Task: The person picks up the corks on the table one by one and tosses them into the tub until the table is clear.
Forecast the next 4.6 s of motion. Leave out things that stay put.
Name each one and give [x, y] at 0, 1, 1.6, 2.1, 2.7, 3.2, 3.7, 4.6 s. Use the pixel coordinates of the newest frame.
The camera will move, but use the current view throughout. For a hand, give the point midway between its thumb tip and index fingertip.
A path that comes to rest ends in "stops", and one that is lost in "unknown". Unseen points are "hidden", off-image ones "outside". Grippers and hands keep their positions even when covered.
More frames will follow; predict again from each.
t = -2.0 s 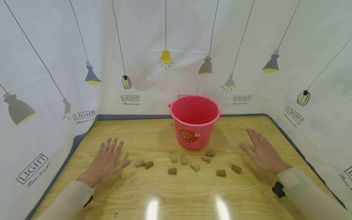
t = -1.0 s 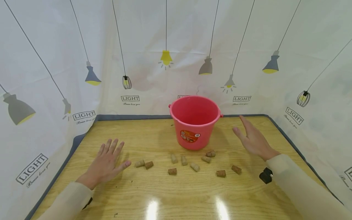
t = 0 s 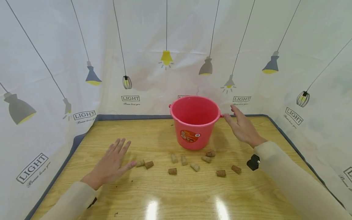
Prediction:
right hand: [226, 109] [218, 105] [210, 106] [214, 106] stops

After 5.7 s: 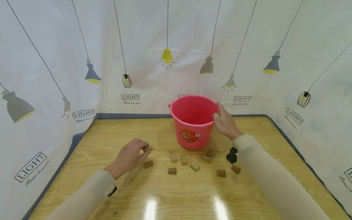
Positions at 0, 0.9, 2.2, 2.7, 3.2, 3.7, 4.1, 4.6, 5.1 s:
light tan cork: [148, 149] [157, 141] [170, 128] [174, 122] [179, 118] [182, 116] [184, 114] [186, 113] [188, 114]
left hand: [152, 149] [161, 140] [173, 129] [176, 124] [180, 121] [184, 119] [185, 117] [187, 116] [189, 116]

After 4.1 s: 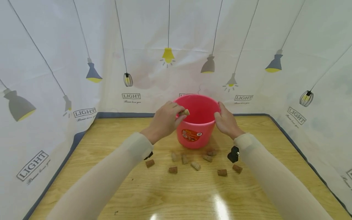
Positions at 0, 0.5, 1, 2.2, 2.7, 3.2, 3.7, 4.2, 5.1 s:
left hand: [187, 116] [188, 115] [190, 115] [186, 112] [182, 114] [178, 118] [172, 121] [169, 126] [162, 132]

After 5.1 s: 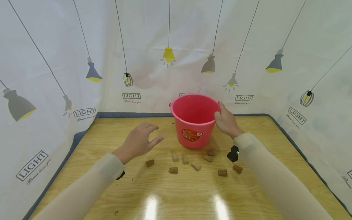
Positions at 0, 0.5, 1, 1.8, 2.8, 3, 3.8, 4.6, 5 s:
dark brown cork: [150, 163] [150, 163] [150, 163] [150, 163] [150, 163] [150, 162] [150, 161] [156, 150] [160, 147]
left hand: [162, 132] [159, 136] [153, 141] [152, 154] [153, 160] [152, 161] [153, 161] [158, 151] [162, 148]

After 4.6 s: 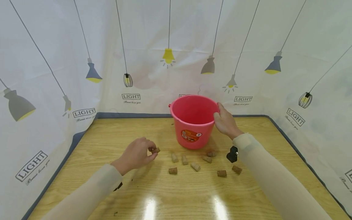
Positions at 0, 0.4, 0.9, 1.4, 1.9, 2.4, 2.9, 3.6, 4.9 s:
dark brown cork: [156, 151] [159, 147] [163, 141] [167, 135] [170, 130] [174, 123] [179, 117] [185, 113] hidden
left hand: [158, 152] [161, 148] [165, 142] [168, 136] [171, 131] [176, 125] [180, 120] [186, 116] [189, 112]

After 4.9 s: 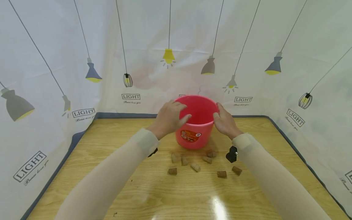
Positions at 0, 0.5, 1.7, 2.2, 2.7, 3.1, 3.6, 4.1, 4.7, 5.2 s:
left hand: [189, 112] [187, 113] [177, 121] [174, 131] [174, 139] [175, 144] [175, 149] [175, 153] [176, 157] [175, 155]

